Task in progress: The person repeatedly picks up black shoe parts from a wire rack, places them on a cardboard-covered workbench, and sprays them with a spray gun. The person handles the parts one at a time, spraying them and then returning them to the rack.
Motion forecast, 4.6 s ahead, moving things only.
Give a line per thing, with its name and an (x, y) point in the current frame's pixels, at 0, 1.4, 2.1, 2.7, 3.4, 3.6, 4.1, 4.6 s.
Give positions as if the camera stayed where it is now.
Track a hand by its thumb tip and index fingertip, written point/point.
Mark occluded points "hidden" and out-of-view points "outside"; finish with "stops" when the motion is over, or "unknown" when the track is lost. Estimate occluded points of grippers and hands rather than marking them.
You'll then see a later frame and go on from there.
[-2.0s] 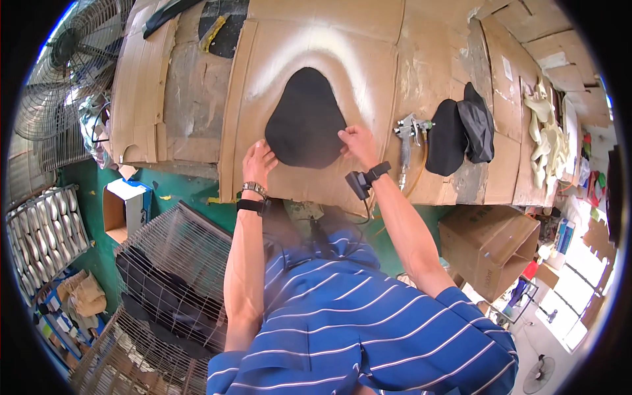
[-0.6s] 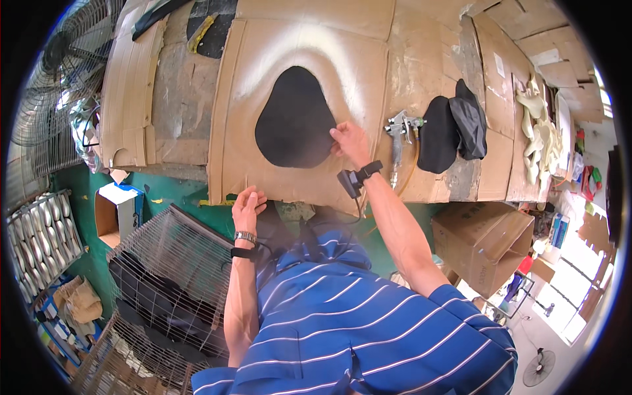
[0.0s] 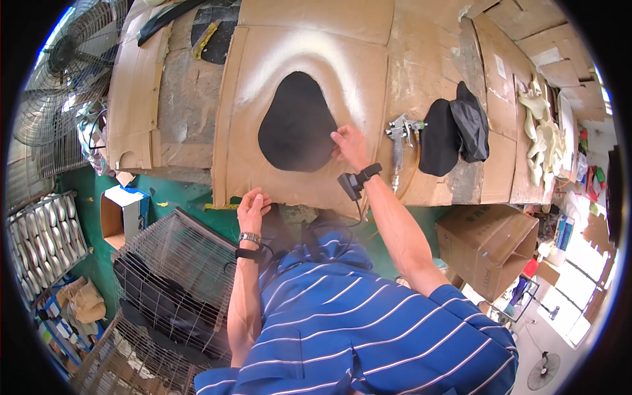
metal spray gun: (400, 140) (400, 140) (413, 140) (436, 264) (400, 331) (380, 331) (408, 320) (412, 311)
left hand: (258, 195)/(259, 190) (257, 195)/(257, 189) (252, 213)/(251, 208) (247, 194)/(250, 186) (234, 226)/(238, 217) (233, 235)/(237, 228) (239, 231)/(243, 224) (241, 231)/(245, 225)
right hand: (334, 134)/(336, 136) (417, 151)/(421, 147) (399, 155)/(410, 150) (423, 271)/(435, 240) (391, 320)/(405, 295) (372, 318)/(386, 292) (397, 312)/(412, 285) (394, 306)/(412, 279)

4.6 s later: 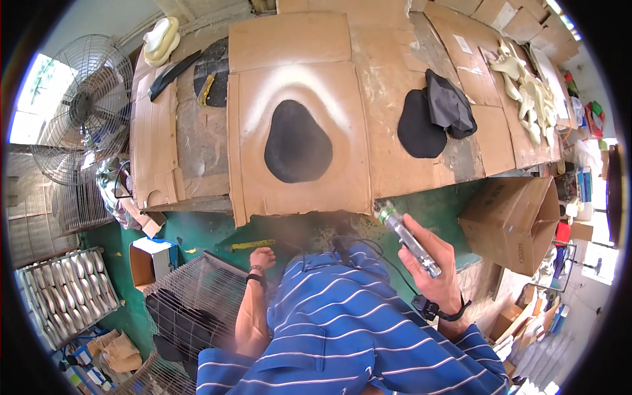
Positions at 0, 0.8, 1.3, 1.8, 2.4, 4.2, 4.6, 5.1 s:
metal spray gun: (407, 239) (429, 254) (444, 243) (435, 233) (394, 212) (273, 339) (269, 346) (287, 322)
black pear-shaped fabric piece: (297, 144) (297, 144) (297, 144) (297, 144) (245, 173) outside outside outside
left hand: (266, 255)/(269, 249) (272, 227)/(277, 219) (275, 174)/(267, 169) (271, 165)/(269, 166) (227, 207)/(222, 197) outside outside/(346, 393) outside
right hand: (402, 257)/(405, 219) (427, 267)/(429, 234) (437, 259)/(442, 225) (427, 249)/(434, 215) (397, 223)/(389, 196) (282, 352)/(269, 339) (278, 358)/(263, 347) (294, 329)/(273, 320)

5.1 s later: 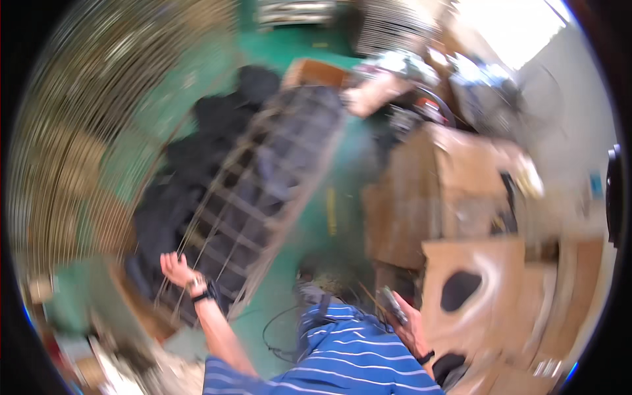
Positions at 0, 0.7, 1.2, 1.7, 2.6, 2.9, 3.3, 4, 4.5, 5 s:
metal spray gun: (394, 307) (455, 368) (449, 372) (453, 372) (445, 374) (438, 382) (432, 391) (434, 388) (434, 381) (442, 360)
black pear-shaped fabric piece: (460, 290) (460, 290) (460, 290) (460, 290) (460, 290) (460, 290) (460, 290) (460, 293) (473, 295) (491, 303)
left hand: (172, 255)/(169, 252) (356, 260)/(355, 254) (340, 237)/(338, 235) (353, 235)/(352, 235) (351, 242)/(350, 243) (373, 248)/(372, 248) (430, 262)/(431, 259) (444, 269)/(452, 259) (462, 273)/(463, 272) (483, 278)/(489, 271)
right hand: (390, 315)/(395, 294) (453, 369)/(468, 362) (449, 374)/(466, 366) (453, 372)/(466, 369) (445, 375)/(459, 371) (439, 382)/(453, 378) (434, 392)/(447, 387) (436, 390)/(451, 386) (437, 384)/(451, 379) (442, 363)/(458, 357)

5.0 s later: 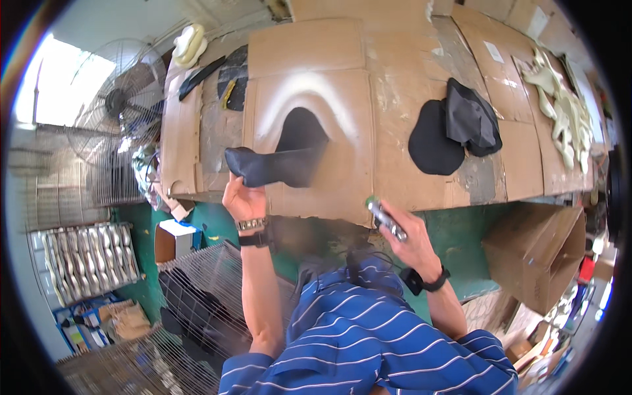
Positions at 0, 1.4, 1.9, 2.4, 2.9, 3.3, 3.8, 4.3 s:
metal spray gun: (386, 219) (361, 186) (361, 186) (361, 186) (365, 170) (373, 165) (362, 297) (290, 320)
black pear-shaped fabric piece: (272, 166) outside outside outside outside hidden hidden hidden
left hand: (240, 181)/(238, 159) outside (348, 382)/(345, 387) (349, 387)/(352, 387) (289, 358)/(289, 357) (267, 283)/(263, 277) (312, 209)/(315, 204) (263, 269)/(267, 268)
right hand: (385, 230)/(385, 199) (332, 247)/(333, 240) (320, 252)/(317, 242) (358, 225)/(357, 217) (381, 178)/(388, 159) (382, 179)/(390, 169) (403, 275)/(400, 248) (352, 303)/(356, 269)

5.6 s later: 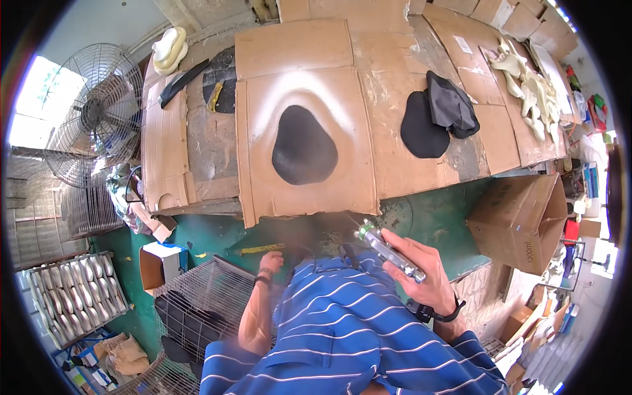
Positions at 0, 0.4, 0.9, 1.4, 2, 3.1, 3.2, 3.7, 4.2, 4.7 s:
metal spray gun: (389, 252) (410, 243) (419, 255) (434, 260) (461, 241) (359, 241) (355, 245) (309, 280) (295, 310) (298, 306)
black pear-shaped fabric piece: (303, 148) (303, 148) (303, 148) (303, 148) (305, 148) (222, 262) (220, 276) outside (319, 381) (315, 380)
left hand: (278, 258)/(281, 253) (272, 270)/(274, 265) (276, 247)/(279, 239) (274, 181)/(269, 178) (280, 175)/(265, 172) (226, 284)/(215, 265) (229, 295)/(216, 278) outside (338, 370)/(343, 382) (334, 370)/(336, 373)
right hand: (389, 267)/(388, 230) (407, 257)/(410, 224) (411, 268)/(416, 237) (425, 276)/(431, 243) (444, 263)/(452, 231) (376, 235)/(358, 218) (372, 236)/(353, 220) (325, 266)/(303, 259) (309, 292)/(288, 287) (315, 287)/(293, 281)

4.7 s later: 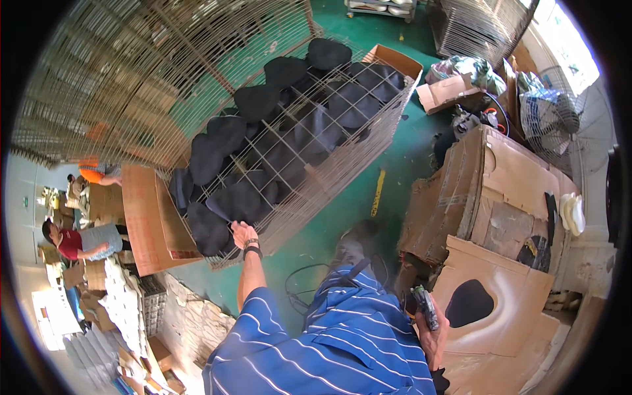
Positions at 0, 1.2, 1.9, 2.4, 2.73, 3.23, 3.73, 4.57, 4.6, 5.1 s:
metal spray gun: (425, 307) (420, 394) (407, 394) (430, 390) (409, 392) (412, 391) (397, 394) (444, 351) stops
left hand: (243, 223)/(237, 222) (365, 210)/(365, 207) (374, 212)/(375, 210) (382, 207)/(380, 211) (379, 218)/(379, 218) (386, 218)/(386, 217) (399, 227)/(400, 225) (454, 277)/(467, 270) (454, 277)/(468, 270) (455, 283)/(471, 276)
right hand: (420, 315)/(429, 296) (414, 392)/(430, 393) (402, 391)/(416, 393) (425, 386)/(440, 390) (404, 390)/(419, 391) (407, 389)/(422, 392) (394, 393)/outside (428, 344)/(442, 353) stops

